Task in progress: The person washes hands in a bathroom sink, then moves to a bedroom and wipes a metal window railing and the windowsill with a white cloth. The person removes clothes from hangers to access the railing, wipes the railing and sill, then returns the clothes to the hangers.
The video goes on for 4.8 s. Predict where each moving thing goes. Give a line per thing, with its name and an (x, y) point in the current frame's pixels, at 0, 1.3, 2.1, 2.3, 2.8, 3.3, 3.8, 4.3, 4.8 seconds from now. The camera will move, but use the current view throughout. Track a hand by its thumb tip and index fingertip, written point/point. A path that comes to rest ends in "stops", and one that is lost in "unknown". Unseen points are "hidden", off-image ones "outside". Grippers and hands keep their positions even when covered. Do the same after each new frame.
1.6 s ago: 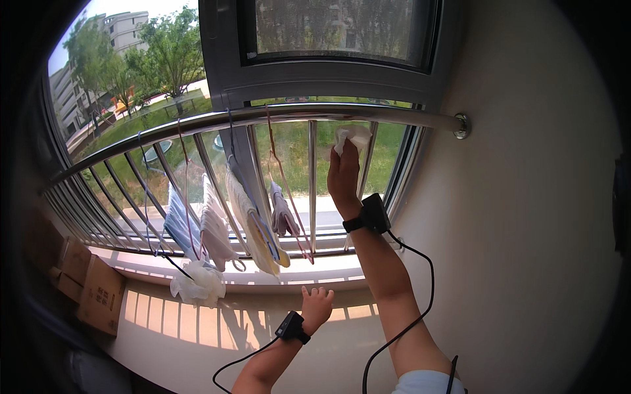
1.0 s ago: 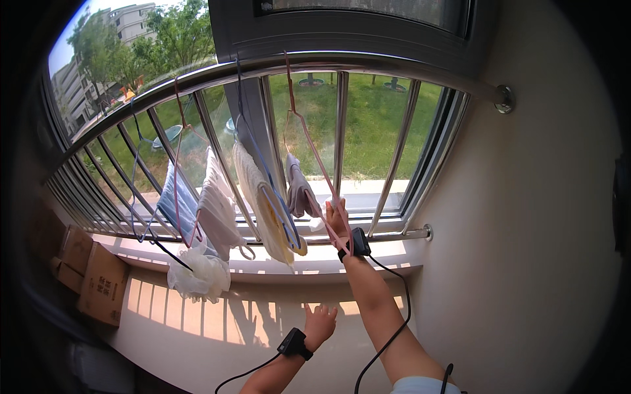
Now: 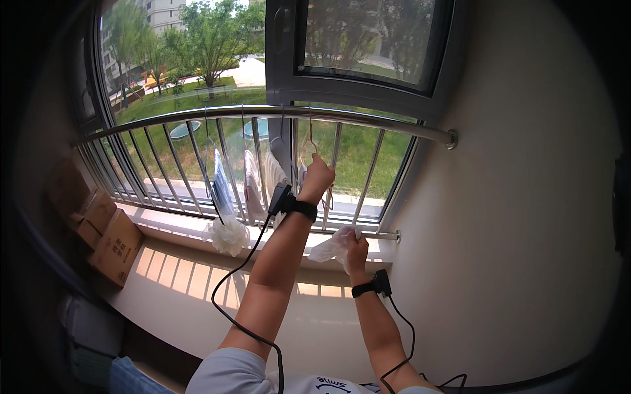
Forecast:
white wiping cloth: (335, 246) (329, 270) (349, 164) (337, 113) (291, 111) (297, 111) (302, 140) (294, 133) (301, 224)
pink hanger with small gray cloth: (308, 182) (324, 187) stops
blue hanger with cream towel: (277, 177) (273, 177) (289, 290) (281, 288) (274, 275) (278, 255) (274, 258) (285, 272) (275, 276)
left hand: (330, 164)/(318, 157) (290, 145)/(295, 144) (271, 292)/(282, 288) (272, 307)/(283, 304) (258, 304)/(269, 300) (265, 280)/(275, 277) (267, 287)/(277, 282) (264, 299)/(274, 294) (243, 308)/(253, 306)
right hand: (350, 231)/(344, 231) (339, 266)/(338, 258) (330, 185)/(345, 164) (312, 132)/(319, 111) (271, 118)/(276, 106) (279, 120)/(279, 106) (293, 152)/(294, 135) (298, 126)/(308, 122) (301, 223)/(303, 217)

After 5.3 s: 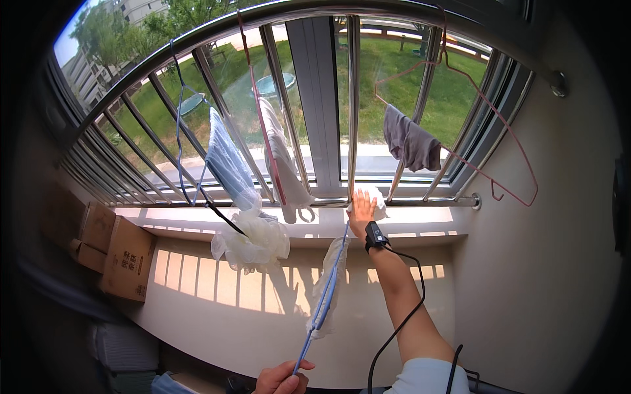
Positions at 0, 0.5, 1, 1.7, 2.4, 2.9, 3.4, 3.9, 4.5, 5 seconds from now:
white wiping cloth: (369, 200) (332, 190) (333, 194) (414, 269) (439, 297) (394, 315) (321, 318) (274, 288) (212, 255) (268, 298)
blue hanger with cream towel: (329, 286) (337, 298) (320, 286) (366, 204) (355, 177) (358, 170) stops
blue hanger with blue towel and white bath pouf: (230, 167) (230, 167) (230, 167) (230, 167) (230, 167) (232, 174) (224, 147) (153, 230) (167, 183) (180, 177)
left hand: (296, 375)/(312, 361) (293, 382)/(309, 370) (287, 376)/(304, 362) (375, 139)/(383, 136) (383, 79)/(382, 96) (200, 102)/(188, 113) (180, 97)/(193, 96) (69, 195)/(79, 191) (131, 131)/(135, 128) (142, 131)/(133, 125)
right hand: (354, 211)/(360, 192) (320, 207)/(322, 191) (331, 208)/(323, 197) (428, 272)/(423, 258) (451, 297)/(450, 284) (414, 312)/(406, 295) (343, 319)/(340, 299) (294, 284)/(285, 262) (224, 247)/(219, 228) (311, 298)/(283, 268)

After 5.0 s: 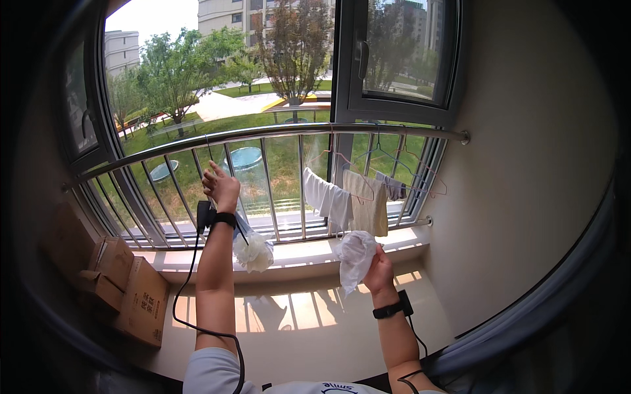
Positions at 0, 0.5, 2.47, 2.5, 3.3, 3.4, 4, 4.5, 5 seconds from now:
white wiping cloth: (355, 256) (425, 220) (274, 130) (264, 132) (355, 176) (355, 170) (327, 189) (329, 229) (331, 155)
pink hanger with white garment: (328, 199) (332, 196) (289, 254) (288, 252) (292, 236) (297, 230) (297, 218) (275, 226) (291, 215)
left hand: (230, 175)/(218, 169) (341, 154)/(345, 155) (275, 277)/(284, 271) (274, 278)/(284, 272) (285, 246)/(293, 242) (291, 237)/(298, 234) (290, 228)/(297, 224) (288, 238)/(295, 237) (297, 227)/(304, 225)
right hand: (378, 244)/(362, 237) (448, 218)/(431, 200) (252, 141)/(253, 127) (242, 142)/(242, 129) (370, 169)/(361, 162) (364, 162)/(357, 156) (330, 175)/(339, 175) (331, 220)/(337, 217) (340, 142)/(341, 141)

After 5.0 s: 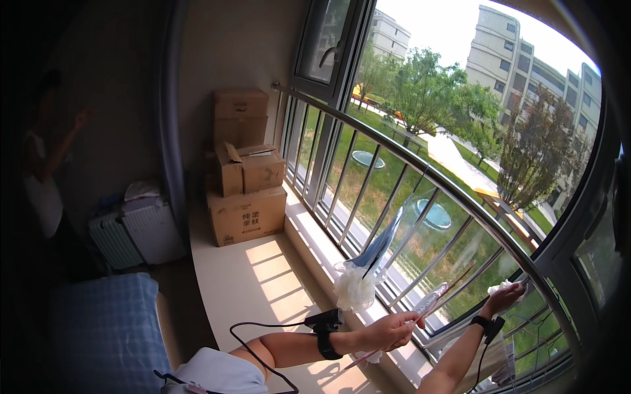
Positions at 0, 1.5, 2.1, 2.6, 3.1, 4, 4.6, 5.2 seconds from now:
white wiping cloth: (501, 289) (473, 262) (402, 320) (473, 259) (452, 297) (387, 303) (427, 257) (416, 327)
pink hanger with white garment: (424, 307) (402, 311) (382, 317) (395, 312) (381, 319) (360, 312) (372, 312) (408, 301)
left hand: (416, 324)/(422, 329) (387, 312)/(397, 315) (365, 323)/(372, 326) (372, 320)/(382, 323) (358, 331)/(368, 335) (343, 329)/(351, 331) (344, 328)/(353, 330) (392, 323)/(402, 326)
right hand: (518, 285)/(519, 284) (488, 259)/(495, 256) (416, 319)/(414, 319) (482, 262)/(490, 261) (437, 301)/(448, 292) (391, 297)/(393, 299) (435, 254)/(437, 254) (425, 334)/(419, 331)

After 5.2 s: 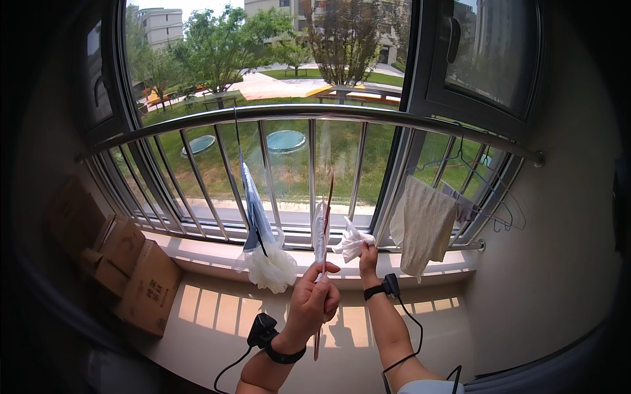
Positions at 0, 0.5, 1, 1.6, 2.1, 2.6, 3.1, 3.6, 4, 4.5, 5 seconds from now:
white wiping cloth: (352, 241) (440, 257) (453, 266) (455, 270) (316, 186) (265, 145) (292, 246) (268, 153) (287, 215) (310, 116) (323, 113)
pink hanger with white garment: (321, 236) (391, 222) (381, 205) (360, 207) stops
blue hanger with blue towel and white bath pouf: (255, 215) (255, 215) (255, 215) (255, 215) (253, 215) (231, 219) (231, 211) (231, 211) (231, 211) (231, 211) (216, 187)
left hand: (325, 275)/(337, 269) (424, 186)/(429, 184) (392, 156)/(394, 161) (362, 172)/(354, 175) (247, 182)/(252, 176) (222, 187)/(231, 181) (212, 200)/(214, 177) (222, 205)/(222, 182) (258, 230)/(260, 210) (261, 181)/(257, 169) (226, 160)/(238, 153)
right hand: (364, 240)/(357, 241) (458, 247)/(451, 242) (466, 255)/(459, 249) (459, 285)/(455, 259) (313, 191)/(315, 186) (272, 131)/(277, 128) (287, 239)/(289, 239) (274, 142)/(276, 141) (290, 213)/(289, 210) (303, 108)/(312, 109) (311, 115)/(323, 109)

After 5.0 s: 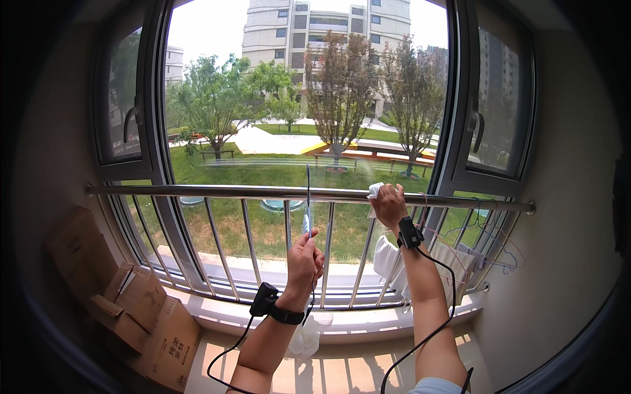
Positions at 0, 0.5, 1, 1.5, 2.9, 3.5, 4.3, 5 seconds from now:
white wiping cloth: (376, 195) (275, 187) (371, 198) (451, 304) (458, 316) (345, 184) (239, 192) (262, 193)
blue hanger with blue towel and white bath pouf: (308, 266) (287, 306) (299, 307) (336, 290) (362, 283) (346, 285) stops
left hand: (310, 239)/(317, 233) (280, 292)/(291, 282) (311, 300)/(319, 289) (369, 267)/(369, 258) (381, 246)/(374, 245) (300, 348)/(296, 335) (215, 311)/(213, 293) (197, 270)/(194, 249)
right hand: (366, 197)/(374, 191) (276, 200)/(276, 189) (373, 194)/(374, 187) (469, 302)/(458, 294) (473, 314)/(461, 304) (332, 191)/(341, 179) (221, 194)/(229, 187) (236, 194)/(243, 185)

